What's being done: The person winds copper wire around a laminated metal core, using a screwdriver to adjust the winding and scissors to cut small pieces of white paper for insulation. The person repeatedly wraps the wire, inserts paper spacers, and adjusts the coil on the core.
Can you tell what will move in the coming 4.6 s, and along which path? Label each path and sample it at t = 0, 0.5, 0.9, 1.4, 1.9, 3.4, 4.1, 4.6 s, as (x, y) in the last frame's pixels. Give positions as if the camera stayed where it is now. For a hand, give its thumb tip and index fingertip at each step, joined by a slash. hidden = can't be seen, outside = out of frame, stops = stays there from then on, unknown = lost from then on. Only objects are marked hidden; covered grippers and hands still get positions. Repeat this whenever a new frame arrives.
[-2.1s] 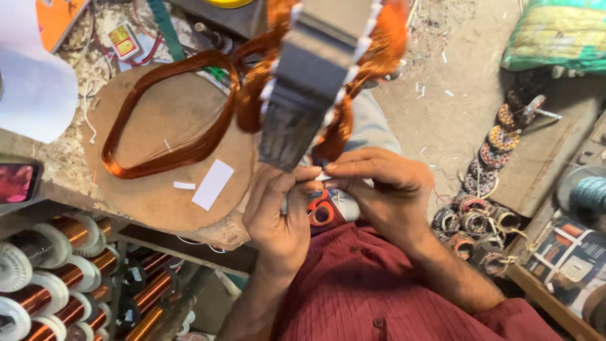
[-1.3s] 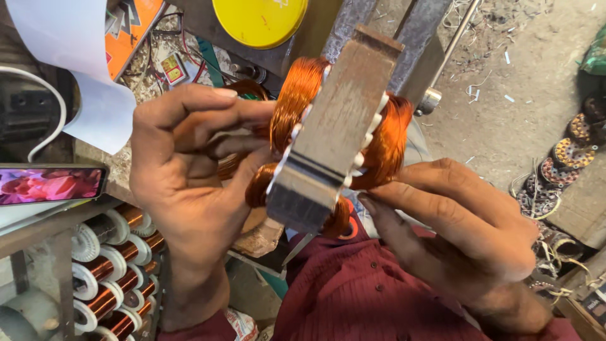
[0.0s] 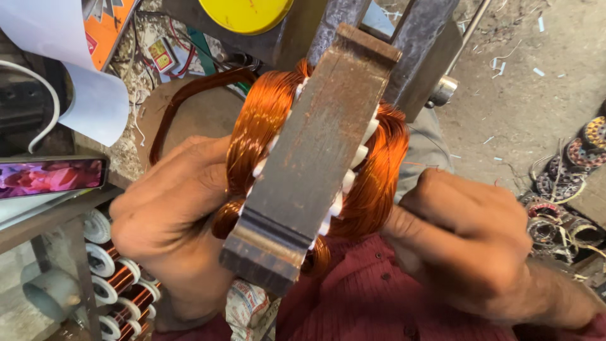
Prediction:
left hand: (273, 180)/(262, 146) (269, 168)/(241, 135) (316, 174)/(323, 157) (394, 142)/(411, 116) (388, 135)/(418, 108) (375, 125)/(356, 103) (374, 135)/(355, 115) (351, 119)/(328, 105)
right hand: (378, 215)/(367, 196) (395, 228)/(387, 206) (530, 157)/(562, 135) (522, 153)/(527, 159) (508, 148)/(514, 141) (476, 132)/(474, 133) (503, 134)/(488, 132) (452, 127)/(459, 133)

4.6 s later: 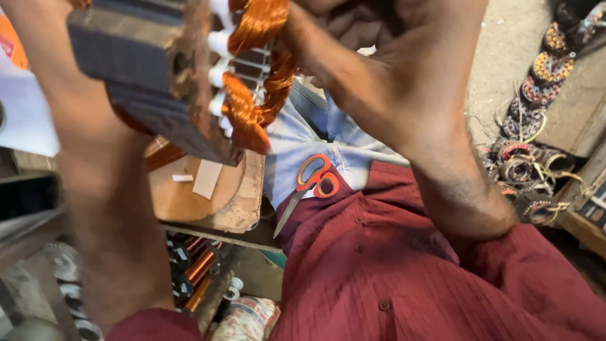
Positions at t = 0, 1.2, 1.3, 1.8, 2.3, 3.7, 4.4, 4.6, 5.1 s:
orange-handled scissors: (305, 188) (282, 209) (283, 207) (284, 219) (312, 212) (220, 235) (222, 222) (219, 219) (142, 202)
large curled white paper sheet: (24, 109) hidden hidden hidden (28, 152) (28, 229) (37, 211) (37, 212) (9, 175)
white paper strip: (207, 177) (207, 177) (207, 177) (205, 206) hidden hidden hidden hidden hidden
left hand: (209, 36)/(180, 24) (96, 136)/(100, 135) (130, 185)/(120, 183) (169, 249)/(161, 245) (35, 197)/outside (76, 291)/(12, 287) (85, 277)/(2, 280) (87, 277)/(2, 278) (36, 259)/outside
right hand: (301, 20)/(311, 26) (305, 186)/(283, 180) (307, 197)/(278, 193) (297, 218)/(273, 213) (315, 236)/(301, 218) (230, 304)/(230, 250) (232, 273)/(238, 243) (232, 271)/(238, 244) (159, 250)/(170, 224)

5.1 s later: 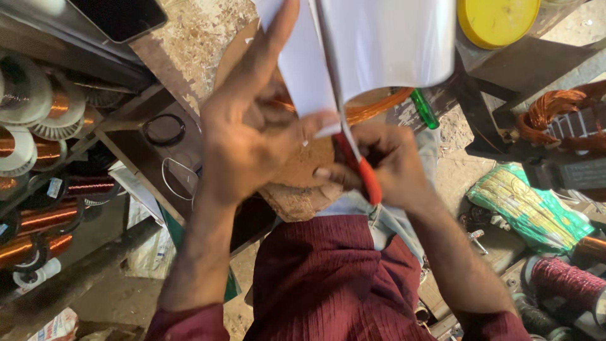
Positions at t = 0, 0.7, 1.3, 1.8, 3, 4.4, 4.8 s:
orange-handled scissors: (348, 137) (338, 227) (325, 214) (343, 227) (355, 221) stops
large curled white paper sheet: (379, 45) hidden hidden hidden (419, 7) stops
white paper strip: (301, 66) (320, 131) (323, 141) (318, 135) stops
small folded white paper spacer: hidden hidden (286, 160) (351, 175) (419, 185) hidden hidden
left hand: (331, 108)/(287, 17) (276, 159)/(270, 141) (282, 161)/(277, 147) (339, 172)/(342, 159) (409, 173)/(419, 170) (518, 108)/(554, 58) (543, 101)/(554, 59)
right hand: (325, 180)/(345, 169) (328, 269)/(331, 236) (314, 247)/(328, 238) (364, 238)/(358, 229) (424, 194)/(439, 182) (534, 139)/(547, 136) (529, 127)/(532, 135)

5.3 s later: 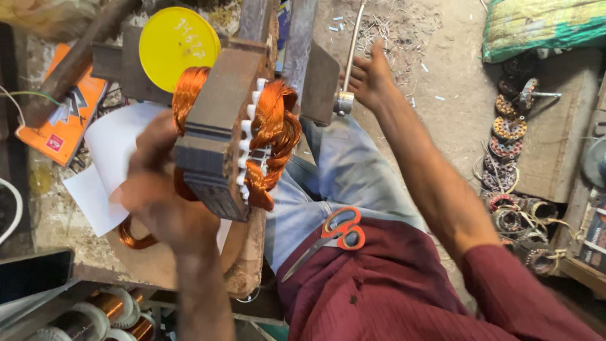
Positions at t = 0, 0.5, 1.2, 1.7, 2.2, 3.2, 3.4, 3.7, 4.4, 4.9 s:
laminated metal core with copper windings: (232, 133) (231, 59) (191, 136) (196, 119) (227, 105) stops
metal vise handle rod: (354, 47) (371, 55) (350, 61) (328, 52) outside outside stops
left hand: (232, 150)/(208, 117) (190, 74)/(199, 75) (159, 141)/(180, 94) (216, 140)/(194, 121) (240, 138)/(241, 89) (257, 179)/(183, 123) (271, 179)/(177, 112) (261, 185)/(220, 123) (271, 157)/(139, 130) (262, 140)/(191, 161)
right hand: (382, 20)/(346, 42) (374, 33)/(375, 14) (292, 99)/(301, 50) outside outside (328, 158)/(314, 123) (313, 171)/(303, 130) (304, 158)/(302, 135) (290, 155)/(293, 107) (273, 135)/(297, 95)

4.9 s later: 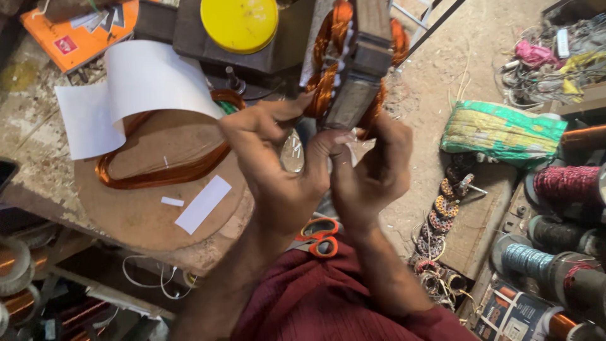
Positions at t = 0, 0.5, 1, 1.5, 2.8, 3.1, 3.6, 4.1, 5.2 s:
green-handled screwdriver: hidden hidden hidden hidden hidden hidden (248, 123) (248, 123) (370, 190)
left hand: (336, 134)/(279, 127) (313, 113)/(323, 114) (309, 200)/(315, 186) (367, 194)/(389, 176) (300, 179)/(313, 169) (305, 176)/(315, 164) (321, 174)/(336, 156) (328, 172)/(325, 151) (306, 172)/(310, 162)
right hand: (332, 137)/(371, 112) (370, 128)/(379, 136) (342, 182)/(366, 147) (343, 209)/(346, 188) (355, 196)/(356, 174) (344, 193)/(343, 179) (344, 160)/(347, 151) (354, 165)/(353, 160) (364, 195)/(356, 172)

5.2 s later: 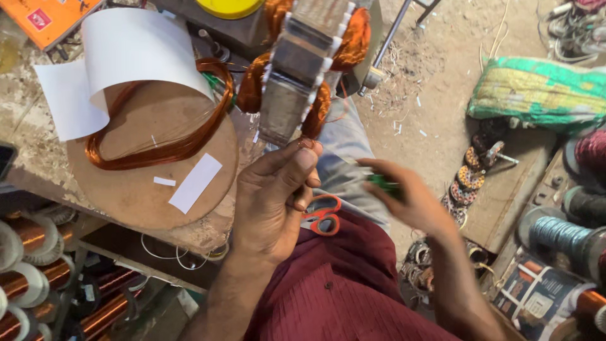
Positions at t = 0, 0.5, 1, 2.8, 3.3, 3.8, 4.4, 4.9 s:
large curled white paper sheet: (123, 62) (123, 62) (123, 62) (137, 70) (185, 31) hidden hidden hidden
green-handled screwdriver: (377, 179) (377, 91) (390, 99) (348, 148) (311, 109) (301, 109) (290, 108) (290, 108)
oval copper wire coil: (159, 116) (159, 116) (159, 116) (159, 116) (159, 116) (148, 104) (302, 252) (422, 215)
left hand: (303, 163)/(308, 151) (282, 141)/(231, 42) (297, 156)/(248, 28) (151, 59)/(152, 68) (122, 62)/(124, 52) (117, 85)/(97, 78) (264, 197)/(243, 176) (390, 170)/(352, 156)
right hand: (372, 183)/(364, 158) (397, 129)/(394, 99) (405, 109)/(376, 68) (334, 157)/(328, 135) (288, 109)/(270, 90) (167, 72)/(135, 41) (467, 278)/(447, 281) (534, 260)/(502, 264)

